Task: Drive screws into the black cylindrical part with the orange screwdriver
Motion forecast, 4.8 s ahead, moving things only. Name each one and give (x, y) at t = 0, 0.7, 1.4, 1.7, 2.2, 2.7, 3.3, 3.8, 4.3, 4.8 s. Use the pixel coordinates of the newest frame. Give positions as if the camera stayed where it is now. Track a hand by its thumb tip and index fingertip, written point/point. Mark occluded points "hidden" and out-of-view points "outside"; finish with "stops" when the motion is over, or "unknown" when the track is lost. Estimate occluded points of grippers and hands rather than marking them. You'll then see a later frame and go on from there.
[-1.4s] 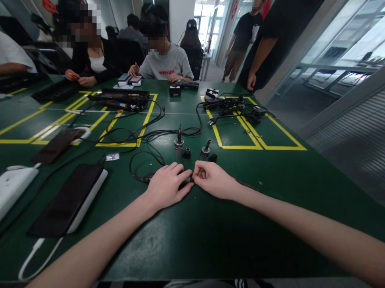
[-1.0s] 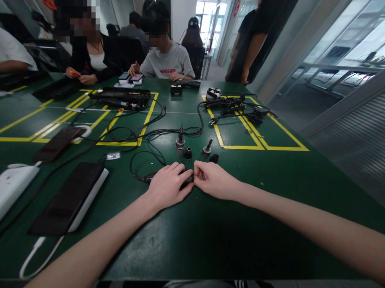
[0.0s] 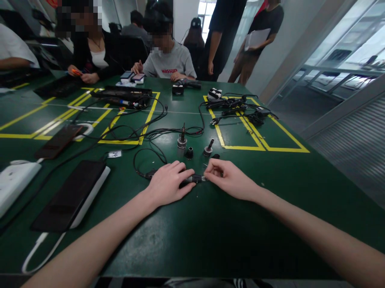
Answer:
orange and black screwdriver: (217, 172) (217, 172) (217, 172) (217, 172) (217, 172) (217, 172) (217, 172) (217, 172) (239, 179) (237, 167)
left hand: (193, 184)/(192, 175) (185, 183)/(189, 174) (182, 182)/(184, 176) (182, 181)/(184, 176) (184, 181)/(188, 173) (188, 182)/(190, 177) (188, 182)/(191, 170) (187, 180)/(185, 173) (188, 181)/(188, 173) (188, 182)/(189, 173)
right hand: (203, 174)/(207, 179) (217, 182)/(214, 180) (203, 203)/(197, 201) (208, 181)/(204, 172) (197, 181)/(197, 180) (199, 183)/(198, 175) (201, 178)/(199, 176) (200, 179)/(198, 176) (233, 183)/(234, 180) (233, 169)/(226, 169)

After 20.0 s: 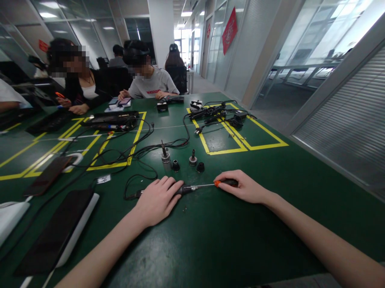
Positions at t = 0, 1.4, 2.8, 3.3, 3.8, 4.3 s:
right hand: (216, 185)/(213, 187) (218, 184)/(214, 182) (217, 186)/(214, 183) (216, 185)/(214, 187) (216, 183)/(217, 191) (216, 186)/(219, 192)

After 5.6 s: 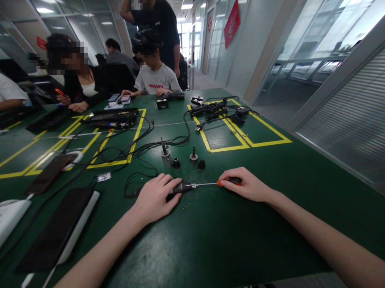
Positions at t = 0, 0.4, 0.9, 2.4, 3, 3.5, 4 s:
left hand: (178, 193)/(181, 182) (177, 192)/(176, 180) (177, 194)/(168, 188) stops

